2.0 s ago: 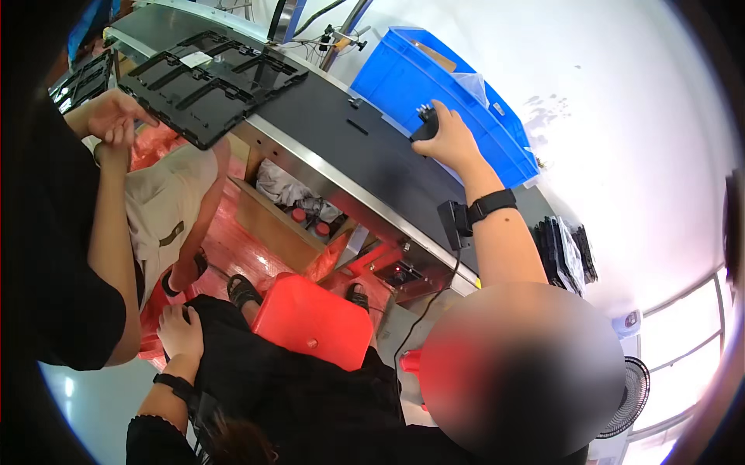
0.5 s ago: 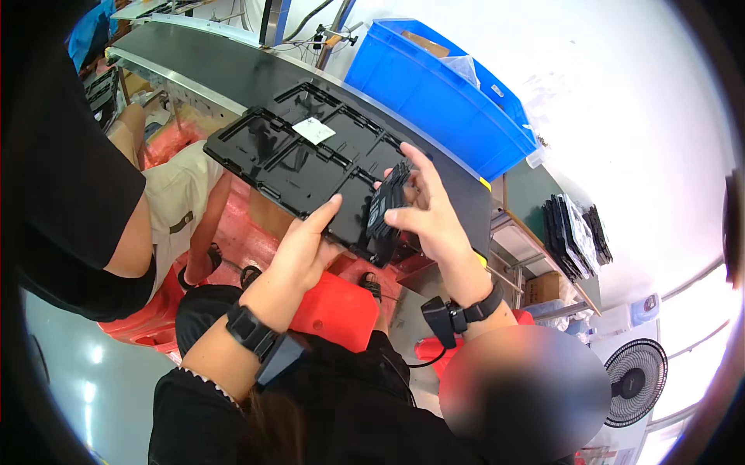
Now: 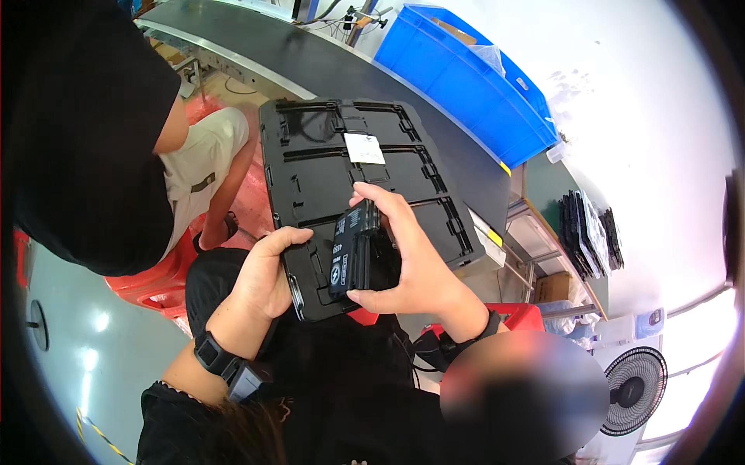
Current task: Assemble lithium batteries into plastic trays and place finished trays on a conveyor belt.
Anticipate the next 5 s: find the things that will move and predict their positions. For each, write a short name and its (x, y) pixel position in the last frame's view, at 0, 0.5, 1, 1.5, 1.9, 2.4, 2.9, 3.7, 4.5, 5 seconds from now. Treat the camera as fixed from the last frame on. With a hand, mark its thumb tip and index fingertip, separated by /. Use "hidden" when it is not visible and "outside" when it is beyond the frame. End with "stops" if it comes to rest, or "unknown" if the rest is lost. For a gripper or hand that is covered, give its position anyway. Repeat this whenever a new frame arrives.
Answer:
black plastic tray with white label: (355, 198) (338, 212) (335, 221) (349, 225) (335, 233) (352, 223) (447, 215) (590, 240) (558, 134) (586, 153)
stack of black lithium batteries: (355, 246) (408, 244) (443, 251) (430, 209) (387, 205) (403, 198) (521, 202) (595, 260) hidden hidden
black lithium battery: (348, 250) (331, 275) (298, 293) (307, 308) (290, 303) (292, 292) (395, 254) (566, 207) hidden hidden
black lithium battery: hidden hidden (437, 257) (426, 289) (401, 284) (405, 280) (492, 277) (575, 276) hidden hidden
left hand: (304, 228)/(328, 215) (291, 253)/(321, 240) (255, 275)/(291, 251) (267, 295)/(299, 265) (250, 289)/(281, 268) (249, 263)/(280, 248) (282, 185)/(334, 187) (307, 291)/(307, 298) (291, 293)/(295, 301) (285, 287)/(288, 298)
right hand: (357, 289)/(359, 187) (412, 297)/(434, 176) (460, 294)/(480, 188) (431, 253)/(446, 159) (448, 253)/(473, 186) (459, 253)/(444, 241) (542, 302)/(532, 271) (583, 307)/(583, 299) (569, 152)/(561, 147) (598, 192)/(597, 189)

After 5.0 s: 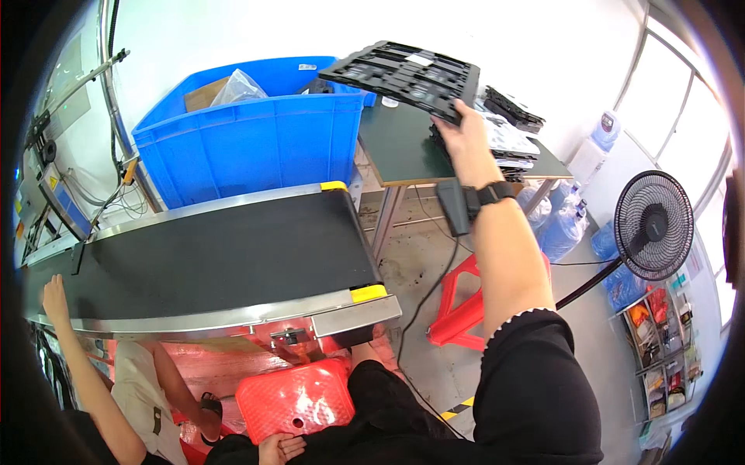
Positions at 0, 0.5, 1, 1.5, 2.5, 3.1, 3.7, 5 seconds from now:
black plastic tray with white label: (407, 77) (486, 128) (497, 130) (506, 131) (498, 126) stops
left hand: (280, 434)/(291, 436) (101, 256)/(102, 253) (105, 244)/(108, 236) (284, 434)/(297, 437) (299, 429)/(309, 431) (272, 414)/(275, 414) (281, 404)/(252, 395) (274, 401)/(246, 389)
right hand: (457, 99)/(453, 97) (540, 147)/(537, 146) (549, 161)/(541, 167) (504, 140)/(504, 142) (380, 357)/(368, 346) (339, 416)/(316, 379) (349, 421)/(323, 388) (340, 410)/(311, 384)

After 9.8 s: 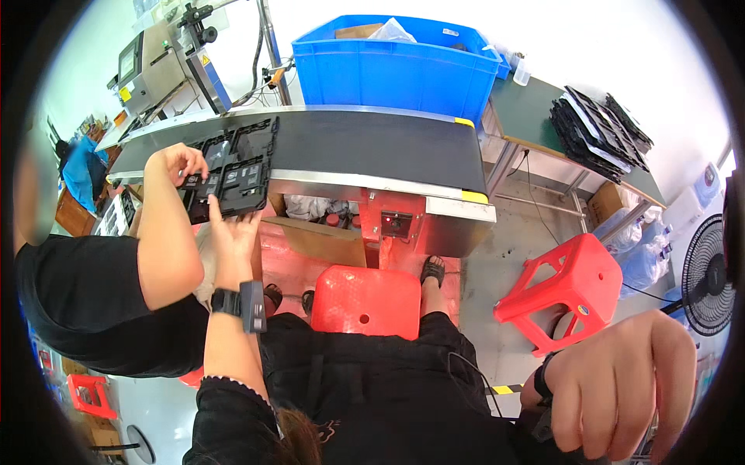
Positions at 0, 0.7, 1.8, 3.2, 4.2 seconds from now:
black plastic tray with white label: (231, 169) (319, 181) (424, 194) (617, 84) (585, 104)
left hand: (212, 197)/(234, 193) (303, 254)/(311, 229) (364, 321)/(381, 278) (367, 326)/(366, 298) (359, 332)/(352, 301)

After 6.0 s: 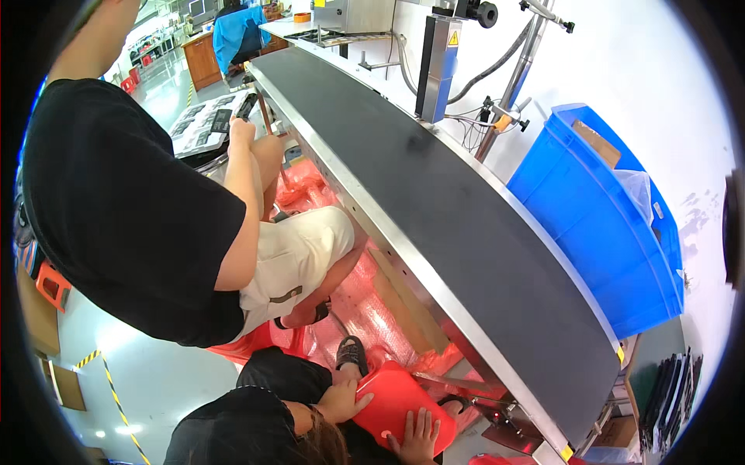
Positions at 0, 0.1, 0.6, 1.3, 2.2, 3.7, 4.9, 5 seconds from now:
black lithium battery: hidden hidden hidden hidden (405, 126) (405, 126) (610, 289) (604, 277)
right hand: (387, 434)/(413, 412) (387, 435)/(412, 413) (387, 438)/(413, 416) (386, 436)/(412, 414) (387, 433)/(411, 411) (565, 328)/(591, 263) (596, 329)/(616, 272) (591, 318)/(612, 259)

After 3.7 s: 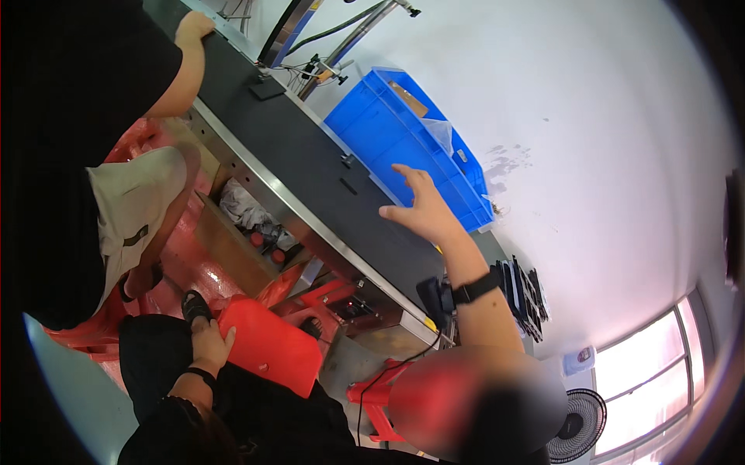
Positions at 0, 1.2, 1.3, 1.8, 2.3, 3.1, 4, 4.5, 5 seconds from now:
black lithium battery: (353, 176) (415, 203) (407, 194) (399, 216) (427, 239) (397, 209) (378, 164) (386, 199) (414, 212)
black lithium battery: (267, 88) (267, 88) (267, 88) (393, 218) (415, 239) (386, 208) (370, 164) (375, 197) (401, 213)
black lithium battery: hidden (256, 81) (256, 81) (256, 81) (256, 81) (386, 212) (371, 167) (376, 200) (403, 215)
black lithium battery: hidden hidden hidden hidden (228, 53) (228, 53) (228, 53) (385, 207) (412, 218)
right hand: (384, 213)/(397, 168) (410, 225)/(419, 186) (404, 216)/(415, 175) (404, 236)/(396, 198) (430, 261)/(431, 219) (400, 234)/(399, 194) (375, 186)/(386, 144) (386, 220)/(390, 179) (413, 232)/(421, 190)

